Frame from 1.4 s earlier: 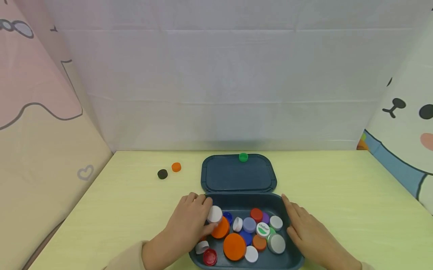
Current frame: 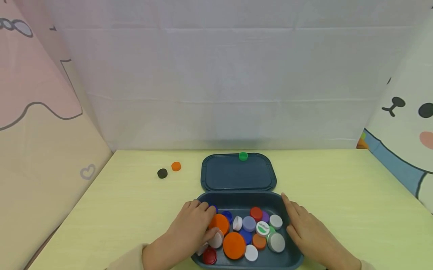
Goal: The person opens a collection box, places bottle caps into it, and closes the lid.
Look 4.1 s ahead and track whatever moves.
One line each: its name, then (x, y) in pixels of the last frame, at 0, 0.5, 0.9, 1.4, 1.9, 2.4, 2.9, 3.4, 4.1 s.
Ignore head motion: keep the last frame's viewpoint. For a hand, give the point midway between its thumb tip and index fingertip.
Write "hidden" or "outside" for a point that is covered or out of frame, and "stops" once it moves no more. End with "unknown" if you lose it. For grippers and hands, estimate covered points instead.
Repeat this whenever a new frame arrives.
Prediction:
black bottle cap: (162, 173) (162, 173) (162, 173) (162, 173) (163, 173) (164, 173) (171, 168) (192, 171) (225, 201)
left hand: (214, 225) (198, 193) (182, 179) (167, 172) (160, 173) (161, 176) (168, 172) (189, 176) (222, 203)

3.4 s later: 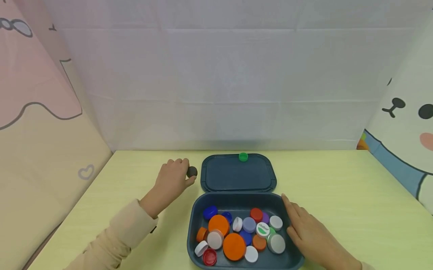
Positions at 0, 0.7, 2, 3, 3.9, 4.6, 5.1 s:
black bottle cap: (192, 172) (225, 202) (233, 223) stops
left hand: (189, 177) (222, 204) (223, 209) (181, 169) (171, 168) (174, 171) (175, 168)

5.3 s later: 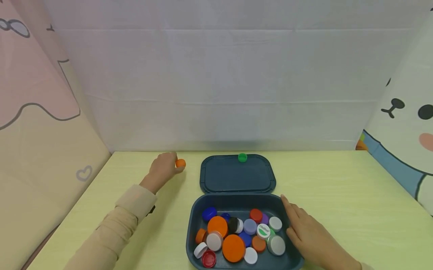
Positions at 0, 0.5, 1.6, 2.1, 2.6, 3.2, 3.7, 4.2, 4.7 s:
small orange bottle cap: (181, 164) (204, 172) (224, 208) (238, 212) stops
left hand: (178, 168) (202, 176) (222, 211) (220, 210) (219, 203) (216, 181) (218, 166) (224, 157) (233, 156)

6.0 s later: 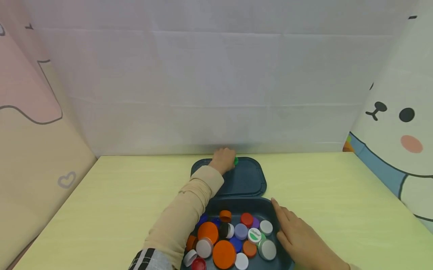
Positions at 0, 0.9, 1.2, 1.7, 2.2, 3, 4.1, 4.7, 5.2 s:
green bottle cap: (235, 161) (230, 157) (221, 152) (212, 163) (219, 197) (215, 218) stops
left hand: (232, 163) (227, 160) (219, 155) (210, 167) (216, 201) (210, 220) (190, 173) (190, 178) (190, 178)

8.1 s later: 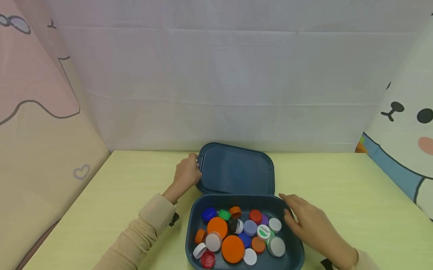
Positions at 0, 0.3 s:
right hand: (281, 203) (281, 190)

